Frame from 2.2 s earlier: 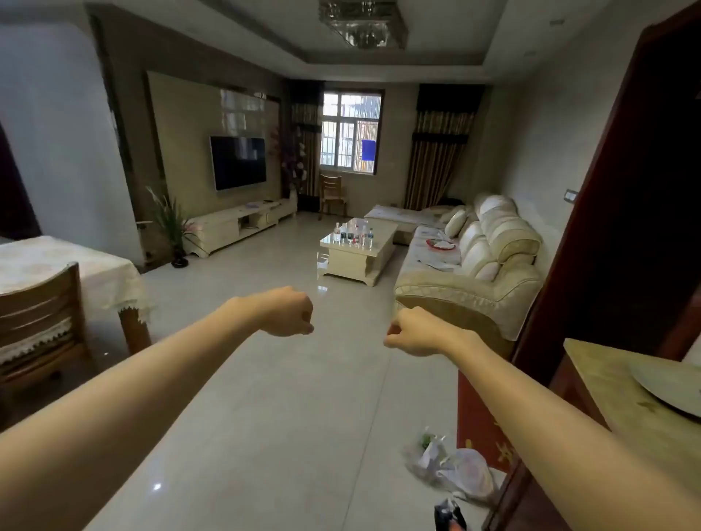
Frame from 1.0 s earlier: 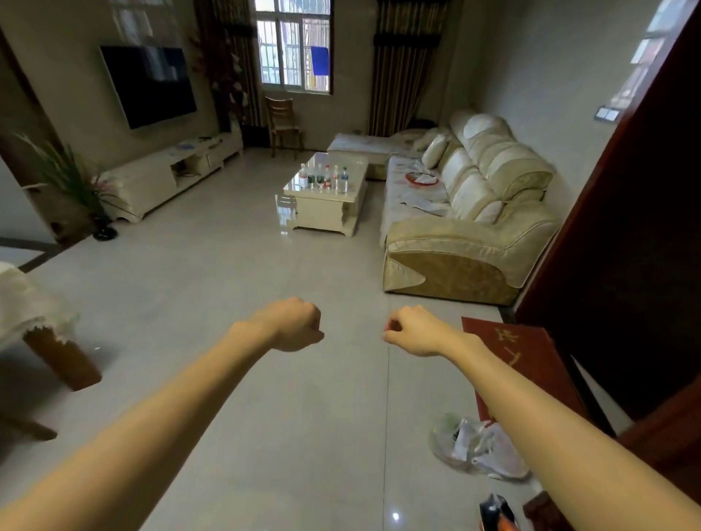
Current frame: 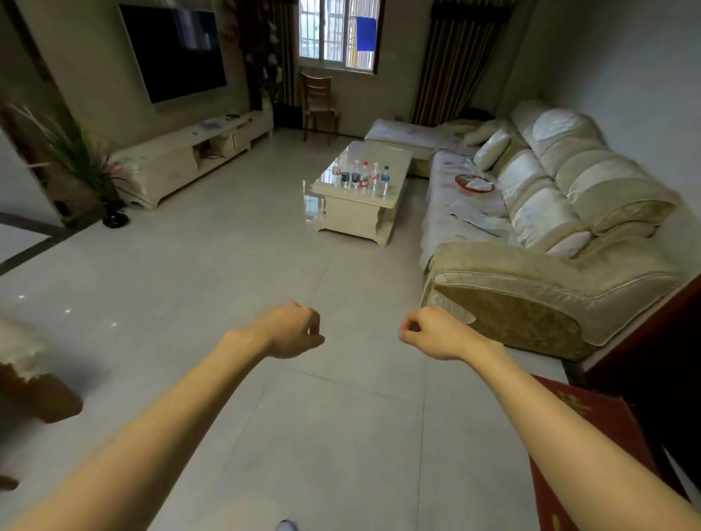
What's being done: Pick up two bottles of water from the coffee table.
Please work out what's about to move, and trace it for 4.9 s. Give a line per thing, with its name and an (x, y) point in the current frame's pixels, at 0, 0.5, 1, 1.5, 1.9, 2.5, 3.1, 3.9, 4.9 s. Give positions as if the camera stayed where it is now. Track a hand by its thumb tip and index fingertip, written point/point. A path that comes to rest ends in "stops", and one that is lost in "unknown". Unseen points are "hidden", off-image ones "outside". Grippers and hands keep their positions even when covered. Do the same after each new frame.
left hand: (324, 334)/(314, 333) (310, 236)/(303, 239) (347, 199)/(340, 203) (364, 176)/(357, 180) (357, 157)/(351, 161) (363, 137)/(358, 142) (385, 128)/(382, 131) (378, 133)/(375, 136) (377, 165)/(374, 166)
right hand: (399, 331)/(404, 338) (370, 241)/(377, 250) (390, 205)/(395, 214) (400, 182)/(404, 190) (385, 162)/(388, 167) (390, 143)/(395, 148) (406, 136)/(410, 133) (398, 134)/(401, 136) (389, 172)/(389, 170)

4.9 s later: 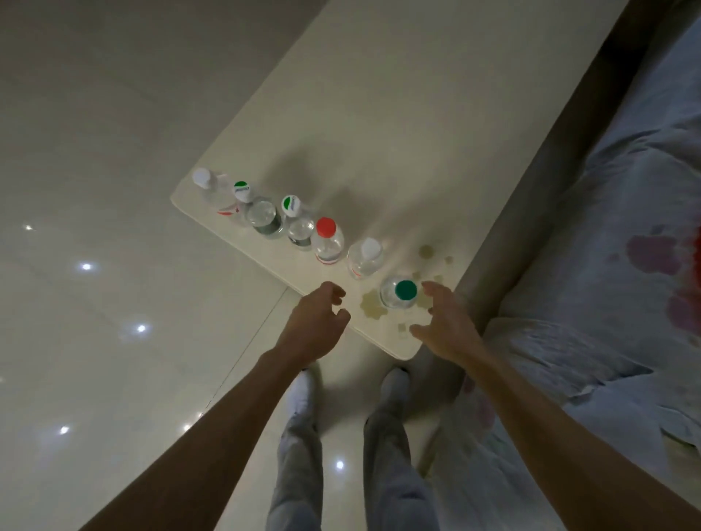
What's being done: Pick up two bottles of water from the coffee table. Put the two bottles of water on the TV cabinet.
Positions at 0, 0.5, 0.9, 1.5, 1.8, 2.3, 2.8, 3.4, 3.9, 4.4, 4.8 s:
water bottle with green cap and blue label: (398, 292) (397, 293) (421, 288) (441, 278) (466, 278) (508, 292) (363, 347) outside outside outside outside
clear water bottle with white cap: (365, 258) (365, 258) (365, 258) (373, 264) (383, 260) (347, 308) (51, 474) outside outside outside outside
left hand: (346, 308)/(344, 291) (359, 293)/(341, 255) (382, 277)/(353, 240) (393, 281)/(362, 255) (415, 281)/(368, 242) (434, 376)/(303, 271) outside unknown
right hand: (406, 327)/(421, 284) (386, 310)/(398, 276) (406, 301)/(431, 275) (425, 290)/(451, 267) (448, 291)/(483, 260) (495, 343)/(539, 256) (305, 468)/(372, 289) outside outside outside outside

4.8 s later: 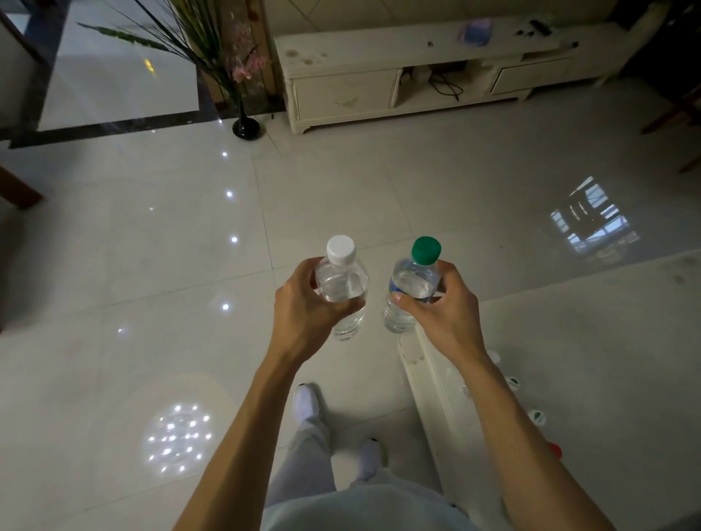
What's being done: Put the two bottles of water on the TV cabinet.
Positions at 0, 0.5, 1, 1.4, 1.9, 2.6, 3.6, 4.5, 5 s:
water bottle with green cap and blue label: (412, 285) (378, 203) (408, 148) (438, 106) (440, 61) (486, 30) outside outside outside
clear water bottle with white cap: (342, 285) (306, 192) (350, 138) (376, 96) (388, 48) (444, 15) outside outside outside
left hand: (365, 297)/(330, 260) (325, 203)/(301, 172) (367, 144)/(343, 121) (393, 102)/(369, 84) (401, 53)/(384, 37) (451, 21)/(445, 5) outside outside outside
right hand: (394, 293)/(421, 260) (360, 210)/(390, 188) (392, 152)/(416, 136) (424, 110)/(445, 94) (426, 60)/(449, 54) (473, 27)/(497, 29) outside outside outside

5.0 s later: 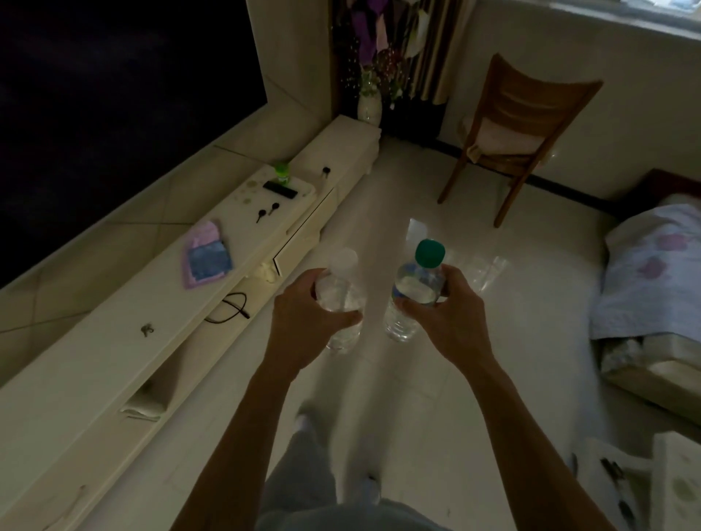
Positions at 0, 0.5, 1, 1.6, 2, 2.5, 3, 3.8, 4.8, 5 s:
water bottle with green cap and blue label: (414, 290) (388, 180) (393, 133) (425, 77) (414, 61) (384, 27) (375, 21) (361, 25) (339, 70) (337, 86)
clear water bottle with white cap: (341, 298) (337, 188) (349, 137) (384, 76) (379, 65) (355, 34) (350, 29) (344, 34) (325, 82) (324, 97)
left hand: (364, 313)/(339, 277) (353, 199)/(335, 178) (361, 144)/(347, 129) (398, 82)/(380, 71) (391, 67)/(376, 63) (364, 39)/(351, 31) (360, 31)/(345, 27) (353, 34)/(335, 34) (335, 82)/(319, 84) (333, 97)/(318, 98)
right hand: (395, 299)/(425, 266) (375, 188)/(401, 169) (382, 141)/(405, 129) (415, 86)/(429, 74) (405, 69)/(418, 59) (377, 30)/(390, 30) (369, 27)/(378, 21) (359, 33)/(358, 26) (338, 76)/(337, 71) (337, 92)/(335, 86)

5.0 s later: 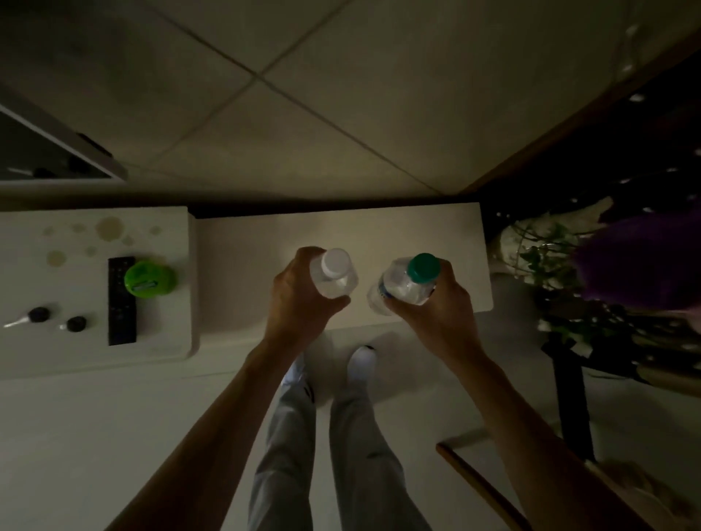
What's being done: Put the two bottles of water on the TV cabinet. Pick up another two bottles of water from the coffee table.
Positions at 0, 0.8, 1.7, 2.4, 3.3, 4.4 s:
water bottle with green cap and blue label: (403, 284) (373, 230) stops
clear water bottle with white cap: (333, 275) (342, 236) (343, 242) stops
left hand: (353, 299)/(324, 255) (349, 252)/(337, 224) (350, 262)/(335, 223) (315, 266)/(309, 252) outside unknown
right hand: (382, 297)/(417, 258) (365, 247)/(376, 219) (372, 249)/(379, 213) (409, 257)/(406, 235) outside unknown

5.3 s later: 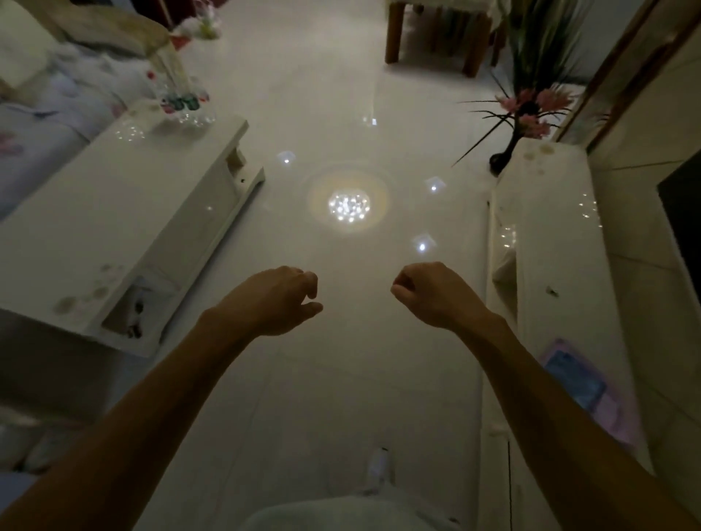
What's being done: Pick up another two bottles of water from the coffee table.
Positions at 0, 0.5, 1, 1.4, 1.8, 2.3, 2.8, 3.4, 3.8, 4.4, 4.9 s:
left hand: (324, 303)/(317, 288) (289, 225)/(283, 219) (264, 140)/(262, 139) (277, 94)/(272, 96) (291, 55)/(285, 59) (265, 38)/(260, 42) (226, 17)/(223, 22) outside/(209, 1) outside/(212, 5) (186, 3)/(183, 12) (171, 18)/(171, 28)
right hand: (391, 284)/(399, 294) (341, 204)/(352, 213) (305, 130)/(314, 141) (308, 93)/(317, 104) (316, 51)/(321, 62) (288, 36)/(298, 43) (248, 18)/(259, 21) outside/(237, 1) outside outside (176, 10)/(183, 16)

